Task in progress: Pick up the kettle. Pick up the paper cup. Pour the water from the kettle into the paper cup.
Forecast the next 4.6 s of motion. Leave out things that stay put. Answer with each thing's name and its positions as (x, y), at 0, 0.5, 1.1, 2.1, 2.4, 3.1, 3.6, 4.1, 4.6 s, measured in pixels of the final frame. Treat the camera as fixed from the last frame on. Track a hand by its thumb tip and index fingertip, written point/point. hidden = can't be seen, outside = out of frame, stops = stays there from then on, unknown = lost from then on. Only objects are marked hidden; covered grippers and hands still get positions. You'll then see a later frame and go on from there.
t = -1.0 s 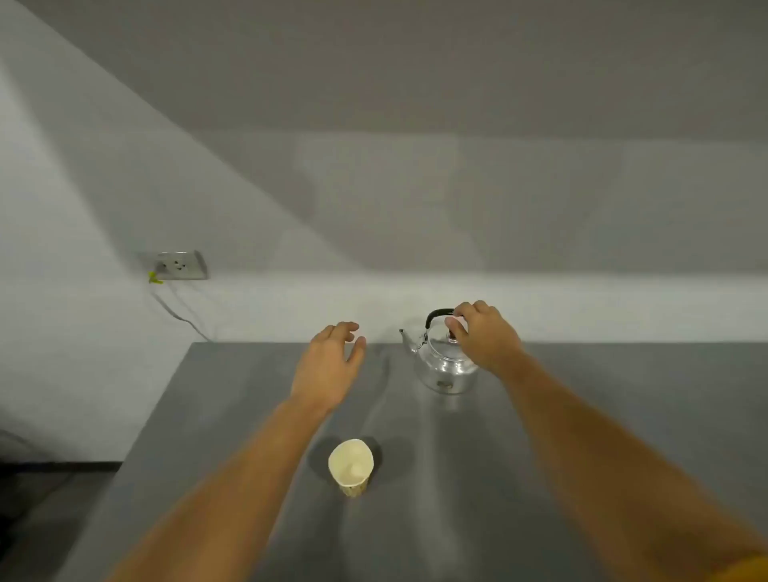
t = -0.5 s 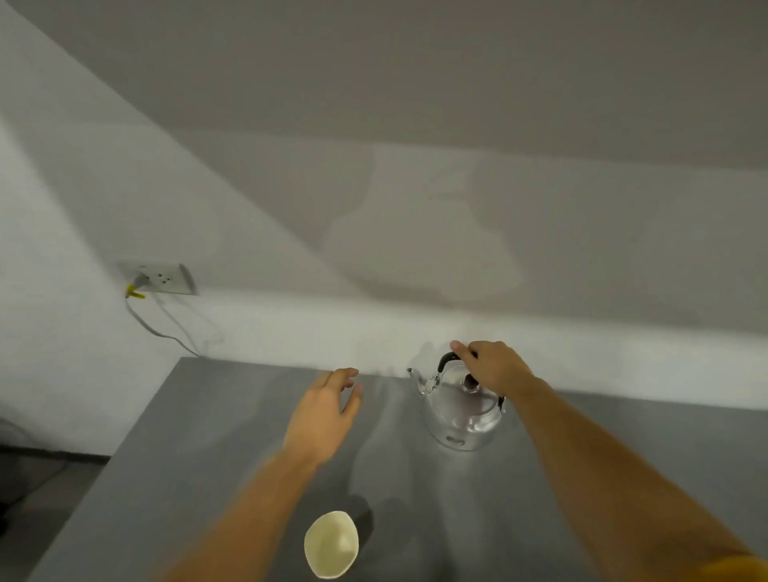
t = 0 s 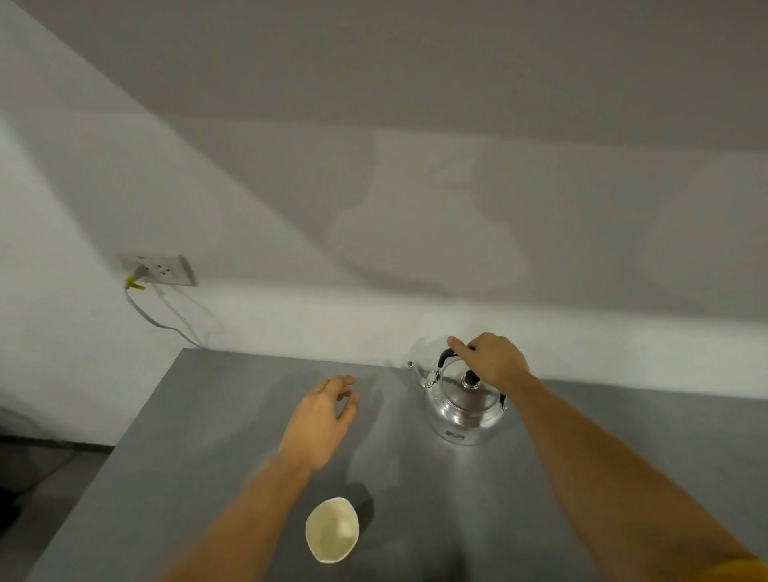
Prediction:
silver kettle with black handle: (463, 406) (470, 457) (439, 543) (435, 549) (438, 547) (440, 537) (439, 533) stops
left hand: (352, 394)/(353, 378) (328, 467)/(326, 451) outside/(333, 512) (354, 572)/(334, 524) stops
right hand: (450, 339)/(479, 370) (451, 370)/(498, 406) (397, 455)/(457, 491) (347, 499)/(396, 512) (343, 502)/(391, 512) (338, 501)/(380, 512) stops

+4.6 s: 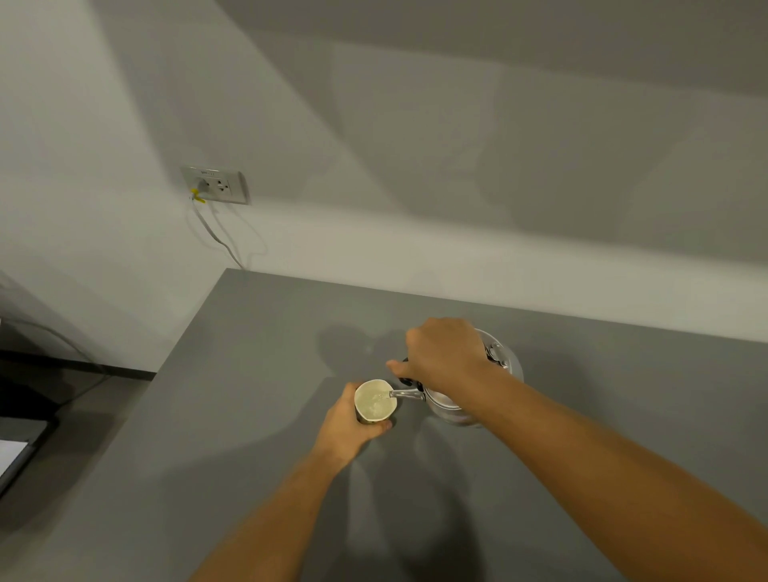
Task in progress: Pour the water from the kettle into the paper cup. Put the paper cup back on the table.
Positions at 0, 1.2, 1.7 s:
silver kettle with black handle: (473, 379) (466, 401) (485, 351)
left hand: (393, 426)/(376, 395) (403, 418)/(378, 376) (367, 343)/(367, 344)
right hand: (394, 355)/(428, 358) (426, 346)/(473, 366) (471, 291)/(515, 310)

